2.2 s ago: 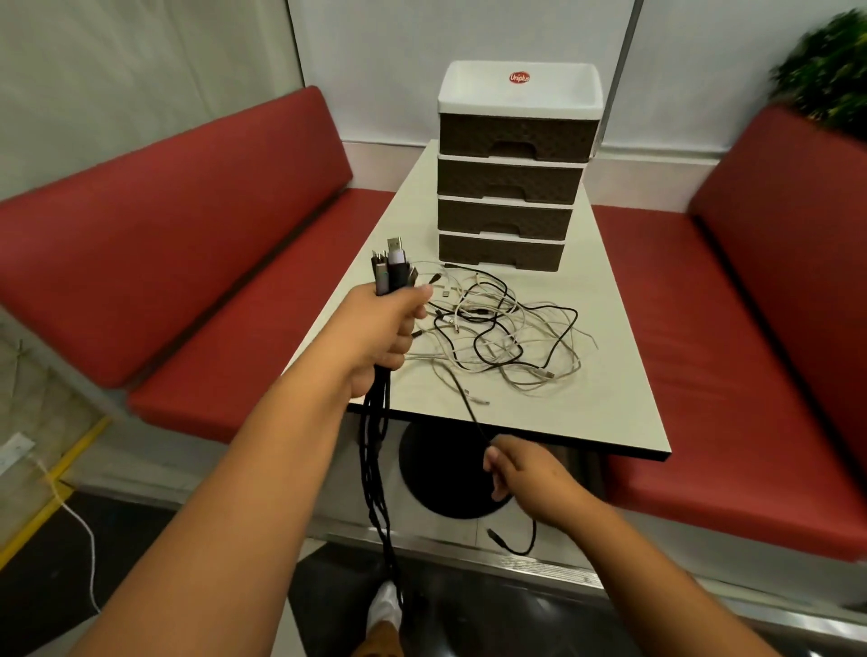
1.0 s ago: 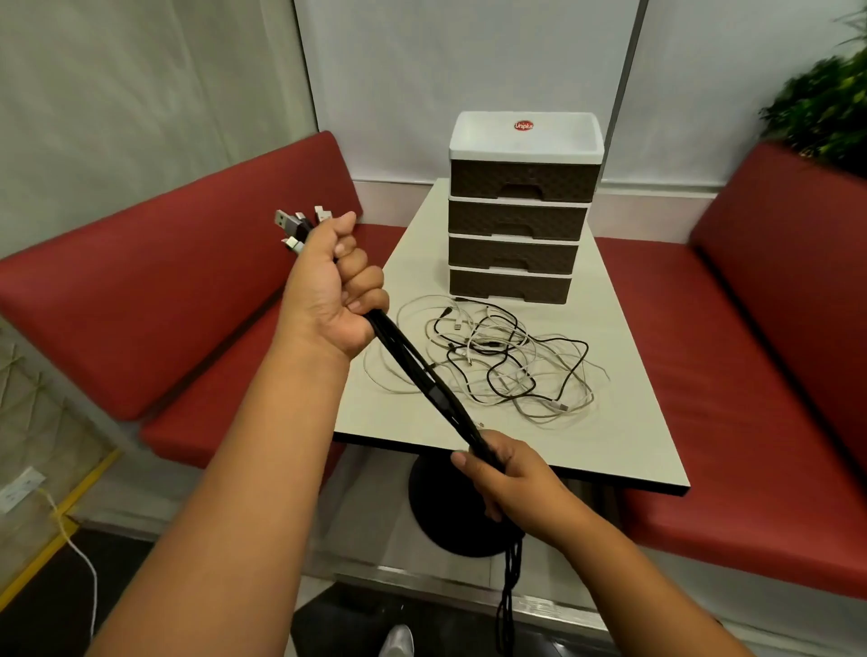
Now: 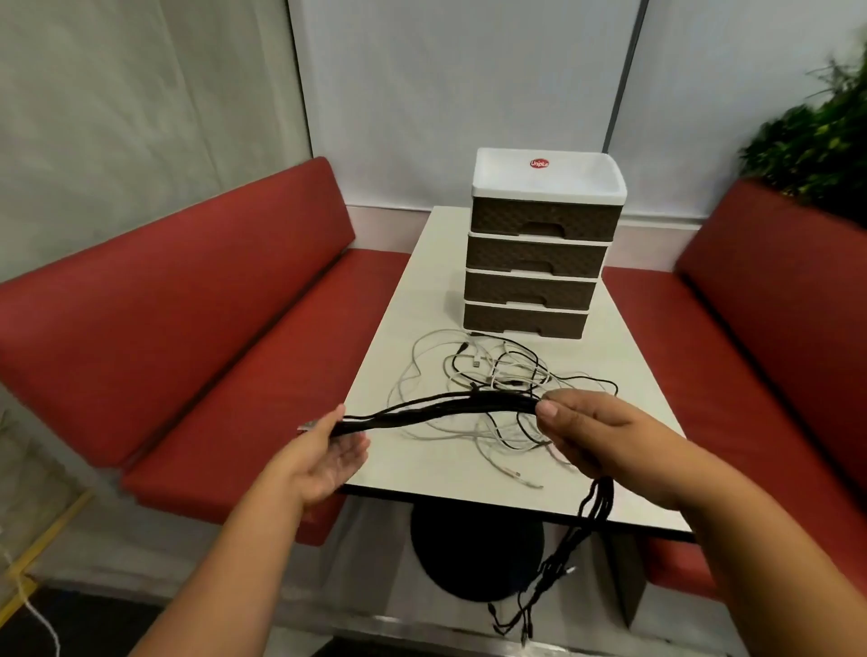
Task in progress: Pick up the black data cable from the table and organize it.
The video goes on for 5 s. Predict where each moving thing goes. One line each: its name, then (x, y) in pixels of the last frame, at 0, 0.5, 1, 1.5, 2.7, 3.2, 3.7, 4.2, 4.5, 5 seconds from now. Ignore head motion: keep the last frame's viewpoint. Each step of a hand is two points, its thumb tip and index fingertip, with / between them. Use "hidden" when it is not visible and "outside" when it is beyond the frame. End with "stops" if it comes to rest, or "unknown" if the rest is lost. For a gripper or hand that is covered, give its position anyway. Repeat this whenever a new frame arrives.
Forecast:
bundle of black cables: (474, 402) (444, 360) (520, 323) (518, 301) (560, 349) (509, 337) (539, 342) (531, 388) (573, 421) (519, 384)
left hand: (346, 406)/(356, 429) (468, 398)/(488, 351) (509, 297)/(469, 333) (519, 269)/(490, 311) (564, 298)/(564, 335) (514, 289)/(516, 321) (537, 287)/(536, 319) (555, 339)/(545, 371) (590, 378)/(579, 410) (559, 394)/(516, 421)
right hand: (538, 407)/(569, 442) (454, 349)/(467, 386) (556, 415)/(584, 427) (615, 518)/(638, 536) (596, 419)/(612, 451) (584, 512)/(587, 527) (589, 463)/(600, 485) (606, 599)/(599, 566) (568, 467)/(559, 437) (598, 591)/(597, 607)

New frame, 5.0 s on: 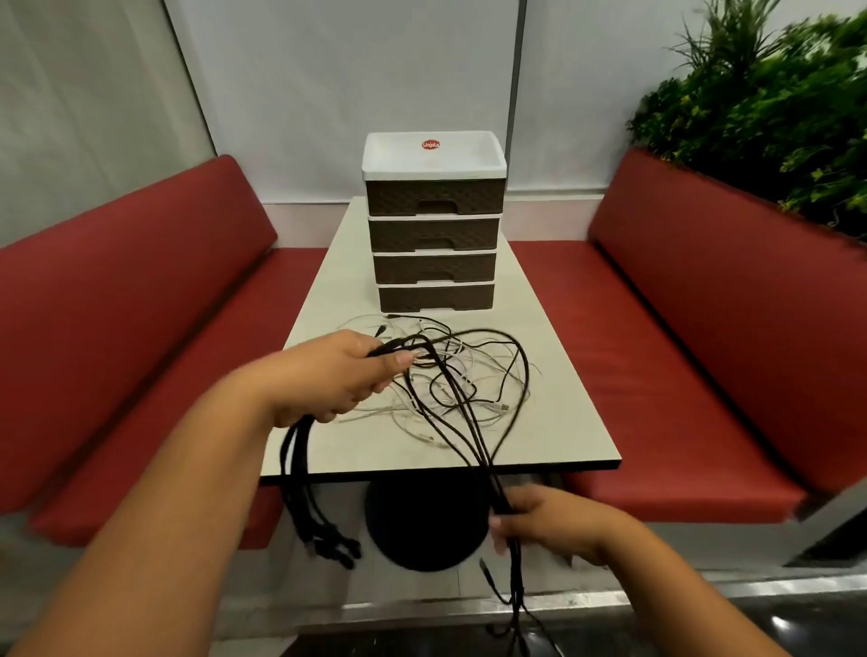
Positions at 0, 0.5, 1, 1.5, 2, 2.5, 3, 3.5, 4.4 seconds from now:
bundle of black cables: (393, 348) (441, 403) (423, 424) (397, 463) (382, 516) (388, 457) (368, 443) (354, 385) (332, 365)
left hand: (416, 349)/(380, 379) (462, 421)/(415, 431) (432, 438)/(434, 420) (356, 420)/(406, 435) (298, 419)/(303, 431) (349, 354)/(367, 372) (320, 330)/(330, 339) (333, 293)/(343, 307) (334, 296)/(341, 303)
right hand: (487, 522)/(488, 536) (487, 408)/(458, 399) (441, 419)/(448, 449) (412, 480)/(422, 507) (442, 567)/(454, 588) (379, 486)/(384, 497) (389, 506)/(388, 517) (404, 421)/(396, 420) (395, 373)/(390, 376)

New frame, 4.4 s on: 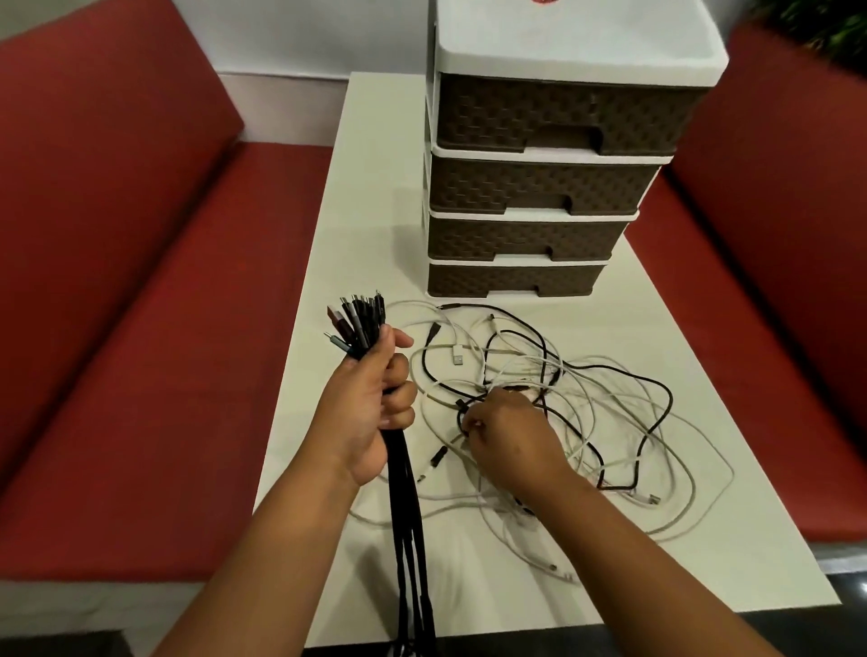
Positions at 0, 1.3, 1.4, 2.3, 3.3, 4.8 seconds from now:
bundle of black cables: (401, 481) (462, 488) (465, 491) (437, 450) (478, 467) (470, 464)
black USB data cable: (637, 433) (628, 422) (634, 425) (548, 362) (635, 268) (704, 203)
tangle of white cables: (569, 433) (569, 433) (569, 433) (554, 461) (608, 472) (591, 478)
left hand: (390, 328)/(405, 346) (491, 307)/(502, 321) (486, 309)/(498, 327) (384, 238)/(392, 269) (516, 278)/(510, 301) (459, 218)/(501, 254)
right hand: (474, 428)/(464, 428) (479, 403)/(473, 410) (480, 424)/(467, 429) (640, 371)/(642, 396) (675, 192)/(658, 193) outside

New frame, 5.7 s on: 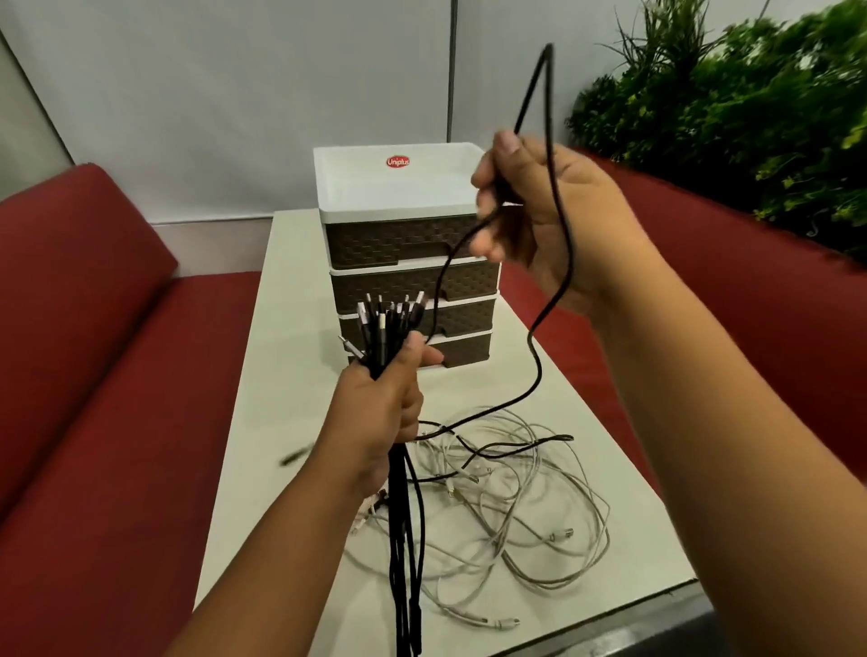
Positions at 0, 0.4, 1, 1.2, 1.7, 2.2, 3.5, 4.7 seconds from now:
bundle of black cables: (401, 501) (416, 549) outside outside outside outside outside outside
black USB data cable: (555, 291) (654, 404) outside outside outside outside outside outside
left hand: (417, 337)/(436, 361) (398, 349)/(432, 371) (558, 538)/(654, 587) (530, 651)/outside outside unknown
right hand: (495, 138)/(477, 180) (597, 276)/(574, 312) (670, 587)/(666, 619) outside outside outside outside outside

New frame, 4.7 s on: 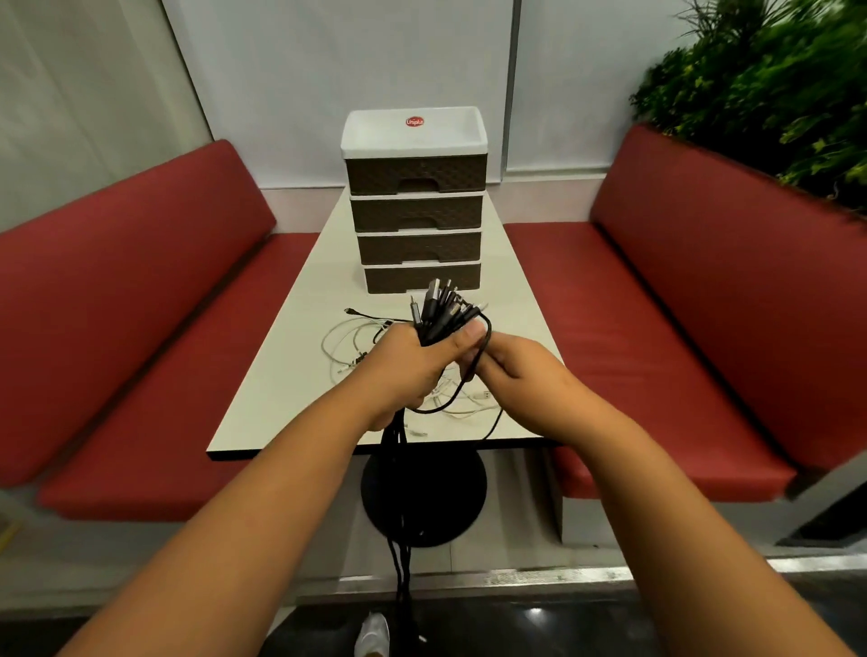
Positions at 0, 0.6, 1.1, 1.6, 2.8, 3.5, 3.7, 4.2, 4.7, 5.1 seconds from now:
bundle of black cables: (394, 433) (351, 394) (355, 378) (356, 361) (360, 328) (309, 308) (307, 308) (301, 305) (305, 292) (325, 299)
black USB data cable: (467, 379) (470, 349) (453, 367) (474, 561) (409, 399) (322, 347) (315, 343) (306, 333) (304, 328) (306, 325)
short black data cable: (379, 320) (379, 320) (379, 320) (379, 320) (379, 320) (379, 320) (389, 272) (357, 292) (320, 160) (270, 150)
tangle of white cables: (440, 390) (440, 390) (440, 390) (440, 390) (440, 390) (440, 390) (440, 390) (440, 390) (331, 247) (318, 222)
left hand: (481, 323)/(454, 360) (395, 255)/(371, 271) (371, 223)/(344, 248) (385, 179)/(399, 210) (315, 141)/(281, 186) (301, 213)/(285, 239) (308, 224)/(293, 247) (312, 229)/(296, 254) (316, 206)/(304, 233) (343, 213)/(353, 224)
right hand: (469, 350)/(465, 374) (524, 397)/(519, 419) (529, 479)/(530, 500) (540, 578)/(540, 584) (416, 501)/(421, 495) (390, 324)/(389, 331) (407, 317)/(404, 317) (417, 312)/(415, 310) (398, 158)/(390, 155) (375, 221)/(368, 227)

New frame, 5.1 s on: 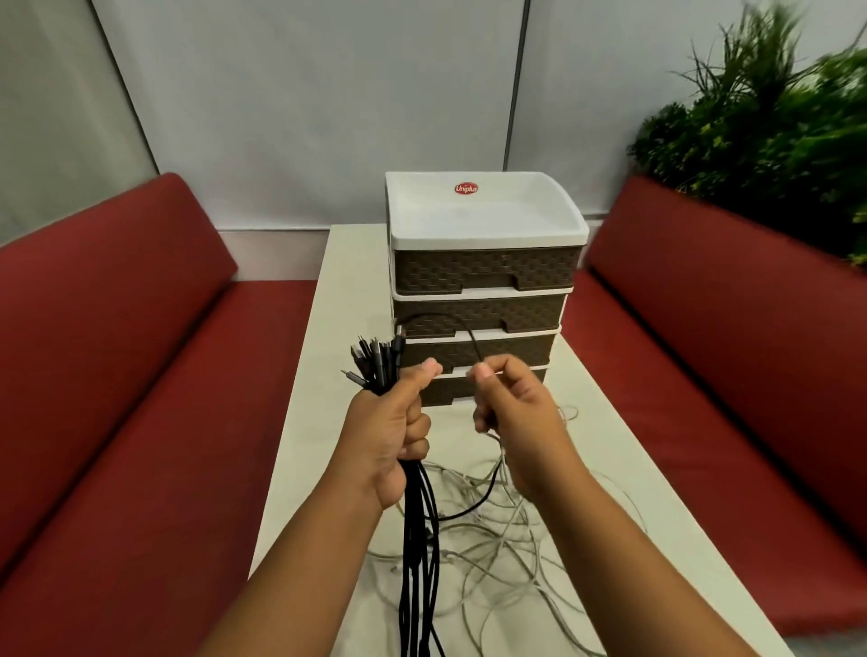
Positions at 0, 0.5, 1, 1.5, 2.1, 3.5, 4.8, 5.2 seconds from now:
bundle of black cables: (417, 522) (432, 527) (434, 533) (407, 522) (410, 510) (409, 526) (393, 542) (401, 539)
black USB data cable: (425, 636) (441, 647) outside outside outside outside outside outside
short black data cable: (493, 433) (446, 454) (470, 481) (501, 385) (512, 374) (474, 364) (450, 424) (454, 449)
tangle of white cables: (515, 542) (515, 542) (515, 542) (543, 534) (545, 549) (540, 548) (523, 557) (523, 557)
left hand: (435, 364)/(443, 372) (426, 353)/(444, 373) (388, 337)/(392, 402) (352, 321)/(351, 388) (366, 327)/(369, 390) (393, 359)/(405, 381) (368, 367)/(380, 391) (400, 356)/(406, 382)
right hand: (480, 368)/(471, 379) (445, 473)/(451, 485) (476, 483)/(487, 505) (524, 297)/(515, 316) (509, 291)/(512, 323) (552, 336)/(539, 350) (580, 414)/(574, 432) (518, 424)/(530, 442)

